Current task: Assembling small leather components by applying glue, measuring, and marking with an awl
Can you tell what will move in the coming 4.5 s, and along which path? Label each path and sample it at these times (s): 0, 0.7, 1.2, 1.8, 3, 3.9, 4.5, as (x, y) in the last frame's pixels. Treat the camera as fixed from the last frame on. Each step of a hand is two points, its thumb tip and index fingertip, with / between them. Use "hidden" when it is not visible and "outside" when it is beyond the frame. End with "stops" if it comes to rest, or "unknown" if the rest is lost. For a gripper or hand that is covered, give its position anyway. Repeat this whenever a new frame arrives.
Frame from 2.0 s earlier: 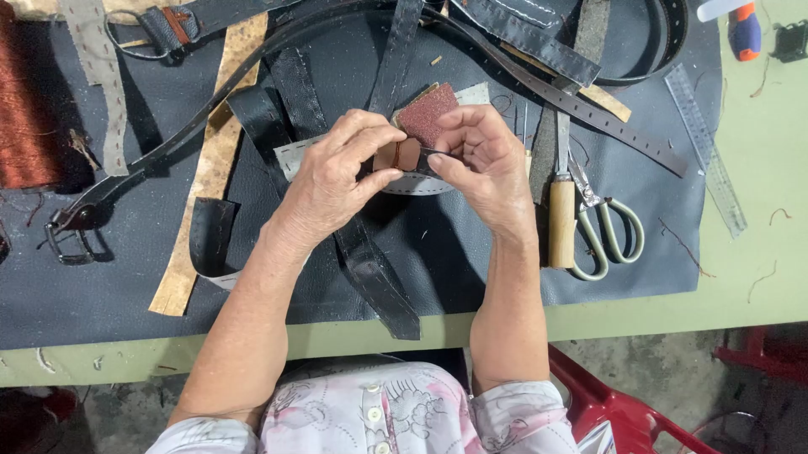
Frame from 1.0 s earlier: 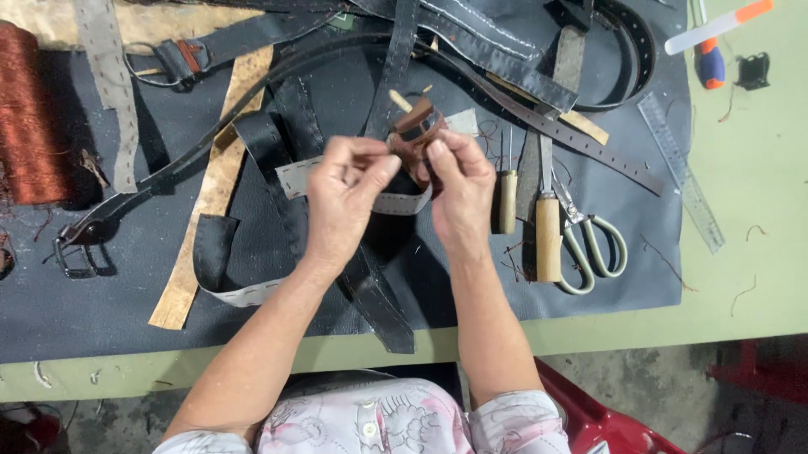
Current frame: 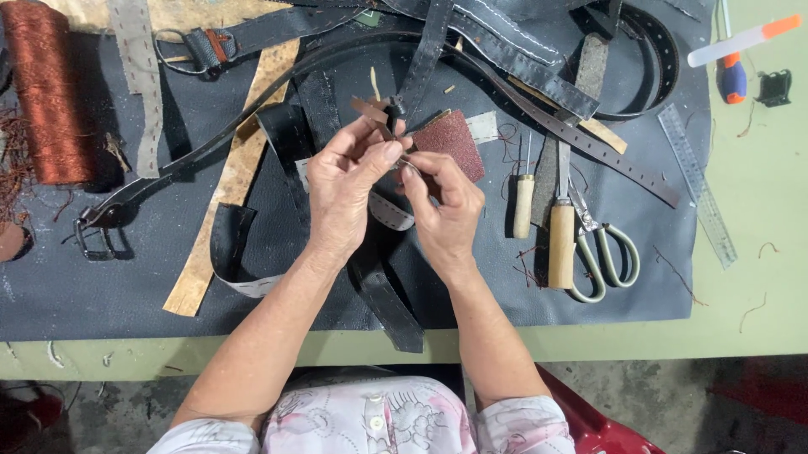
black and white stitched strap with brown leather buckle end: (391, 213) (398, 210) (405, 215) (402, 209) (452, 185) (449, 189) (403, 276)
small translucent glue bottle: (725, 47) (725, 47) (725, 47) (725, 47) (725, 47) (671, 19) (416, 190)
orange glue bottle cap: (781, 25) (781, 25) (781, 25) (781, 25) hidden outside (391, 157)
left hand: (403, 145)/(390, 118) (419, 165)/(401, 130) (400, 145)/(405, 150) (392, 142)/(387, 150) (320, 95)/(326, 95) (364, 120)/(340, 125) (378, 140)/(398, 120)
right hand: (408, 166)/(407, 162) (417, 161)/(432, 149) (428, 159)/(426, 155) (420, 155)/(422, 157) (515, 145)/(508, 141) (678, 3)/outside (410, 176)/(399, 168)

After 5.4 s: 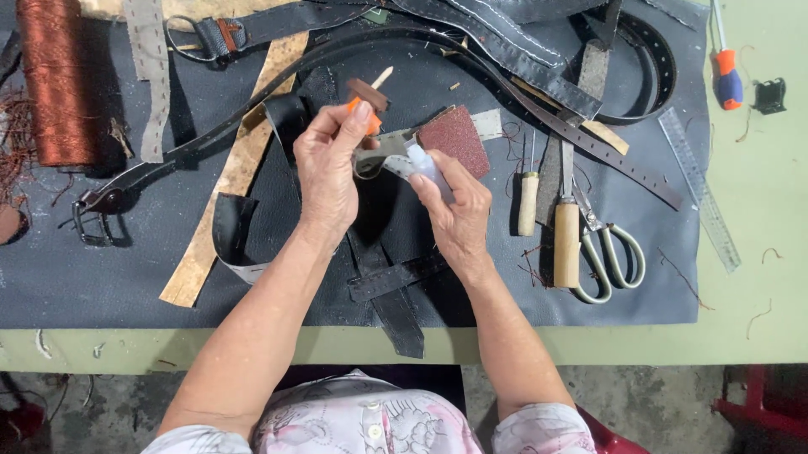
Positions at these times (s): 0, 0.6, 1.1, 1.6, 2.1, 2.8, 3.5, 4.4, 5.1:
black and white stitched strap with brown leather buckle end: (401, 168) (369, 173) (397, 174) (431, 186) (423, 187) (415, 196) (422, 183) (407, 179) (434, 196)
small translucent glue bottle: (427, 170) (425, 167) (441, 158) (470, 150) (469, 153) (458, 158) (461, 153) (429, 143) (461, 163)
orange glue bottle cap: (365, 116) (384, 132) hidden hidden hidden hidden hidden (413, 118) (418, 114)
left hand: (368, 107)/(369, 114) (367, 111)/(380, 134) (394, 166)/(407, 111) (425, 171)/(414, 118) (403, 141)/(395, 129) (403, 159)/(418, 121) (405, 143)/(375, 76) (395, 159)/(392, 149) (403, 141)/(395, 146)
right hand: (414, 173)/(422, 154) (416, 168)/(416, 155) (412, 171)/(428, 148) (430, 158)/(455, 138) (432, 184)/(443, 157) (420, 191)/(433, 162) (425, 172)/(438, 154) (405, 161)/(414, 144) (452, 173)/(443, 168)

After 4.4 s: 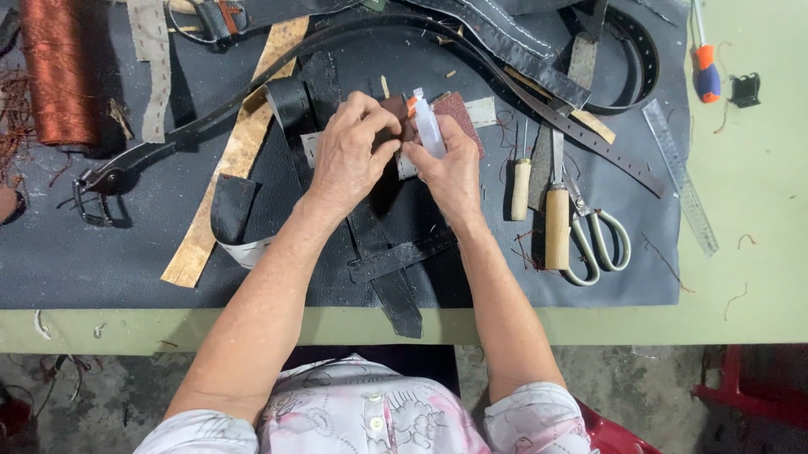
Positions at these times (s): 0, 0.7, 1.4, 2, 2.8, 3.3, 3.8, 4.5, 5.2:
black and white stitched strap with brown leather buckle end: (407, 164) (433, 180) (439, 185) (445, 187) (443, 185) (442, 184) (442, 184) (433, 178) (435, 176)
small translucent glue bottle: (428, 129) (460, 146) (439, 149) (435, 135) (420, 118) (426, 116) (423, 118) (448, 85) (477, 115)
left hand: (395, 144)/(393, 133) (402, 126)/(395, 131) (395, 113)/(392, 114) (387, 115)/(386, 113) (389, 116)/(387, 112) (392, 115)/(388, 112) (392, 115)/(387, 110) (379, 106)/(378, 112) (404, 122)/(396, 118)
right hand: (404, 146)/(413, 130) (451, 157)/(441, 152) (441, 154)/(436, 140) (433, 133)/(426, 125) (421, 117)/(429, 112) (424, 118)/(430, 110) (422, 120)/(431, 112) (432, 87)/(450, 71) (468, 110)/(480, 107)

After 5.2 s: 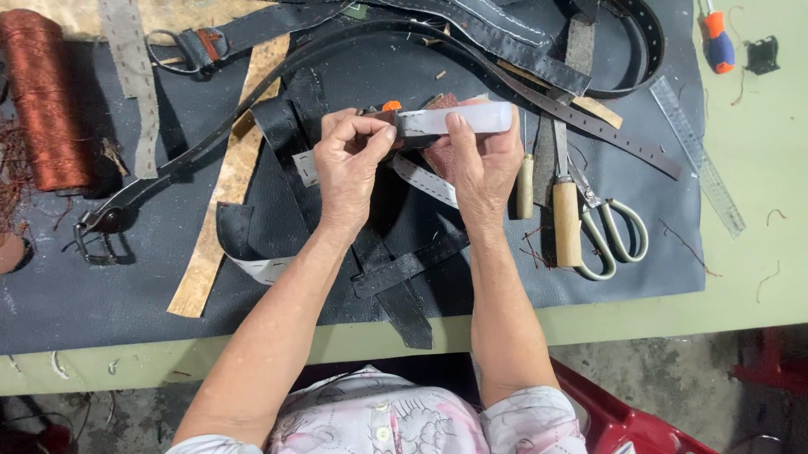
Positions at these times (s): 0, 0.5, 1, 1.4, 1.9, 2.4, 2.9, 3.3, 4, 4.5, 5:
small translucent glue bottle: (465, 119) (459, 120) (461, 120) (449, 126) (455, 121) (460, 118) (451, 125) (450, 127) (524, 99) (591, 92) (559, 103)
left hand: (392, 131)/(384, 128) (404, 132)/(398, 127) (400, 130)/(395, 125) (397, 130)/(393, 126) (401, 129)/(396, 125) (403, 133)/(390, 127) (407, 140)/(364, 77) (410, 141)/(388, 106) (382, 125)/(361, 105) (382, 125)/(331, 65) (390, 136)/(344, 74)
right hand: (454, 114)/(467, 109) (453, 118)/(464, 110) (458, 116)/(471, 105) (444, 121)/(460, 107) (446, 113)/(462, 100) (491, 109)/(477, 104) (474, 112)/(459, 103) (474, 112)/(448, 113) (522, 119)/(527, 99) (569, 110)/(591, 102) (536, 107)/(561, 89)

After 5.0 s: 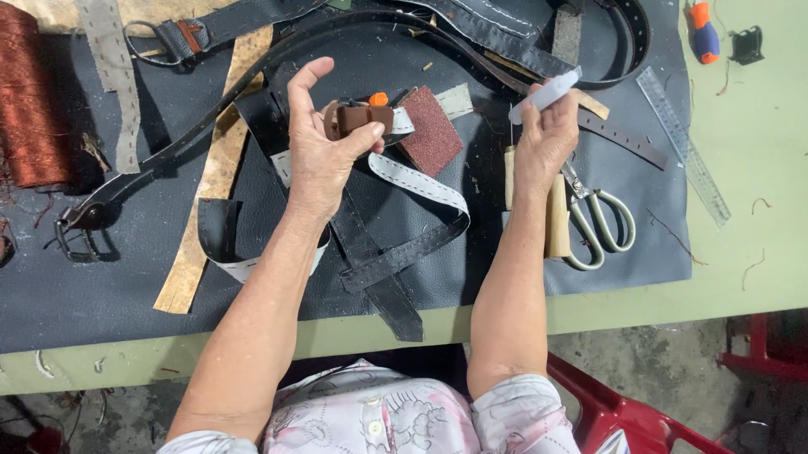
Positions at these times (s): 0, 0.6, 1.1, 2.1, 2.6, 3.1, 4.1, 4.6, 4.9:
black and white stitched strap with brown leather buckle end: (419, 183) (421, 184) (422, 184) (394, 172) (395, 172) (388, 151) (392, 176) (386, 170) (384, 167)
left hand: (379, 130)/(330, 67) (371, 120)/(339, 78) (378, 130)/(345, 77) (371, 116)/(379, 108) (367, 108)/(369, 108) (368, 114)/(364, 94) (385, 131)/(384, 122) (381, 130)/(378, 121) (374, 126)/(366, 119)
right hand: (525, 100)/(550, 81) (518, 106)/(545, 82) (497, 108)/(500, 97) (385, 131)/(389, 107) (401, 129)/(391, 122) (381, 139)/(380, 126) (400, 121)/(400, 118) (392, 127)/(391, 126) (387, 129)/(386, 129)

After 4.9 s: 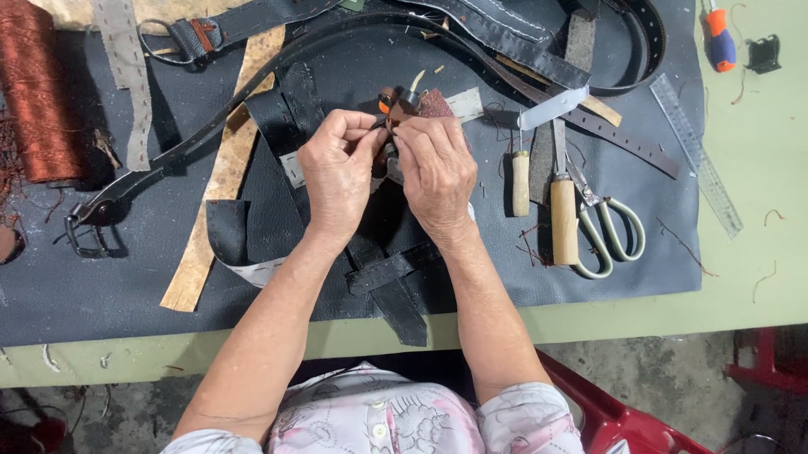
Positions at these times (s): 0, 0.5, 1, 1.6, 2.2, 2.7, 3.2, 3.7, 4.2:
black and white stitched strap with brown leather buckle end: (393, 170) (394, 173) (392, 174) (397, 181) (429, 192) (432, 190) (426, 191) (417, 188) (412, 186)
small translucent glue bottle: (553, 107) (553, 107) (553, 107) (553, 107) (553, 107) (549, 107) (434, 128) (406, 138) (392, 138)
left hand: (383, 128)/(375, 122) (383, 130)/(382, 130) (379, 144)/(375, 99) (386, 140)/(397, 116) (371, 120)/(373, 94) (356, 103)/(348, 82) (353, 101)/(356, 86) (366, 110)/(372, 93) (368, 110)/(375, 96)
right hand: (397, 133)/(395, 132) (402, 126)/(399, 128) (395, 136)/(392, 137) (395, 132)/(391, 132) (575, 113)/(620, 117) (520, 118)/(552, 106) (445, 137)/(446, 117) (416, 146)/(421, 116) (410, 144)/(415, 119)

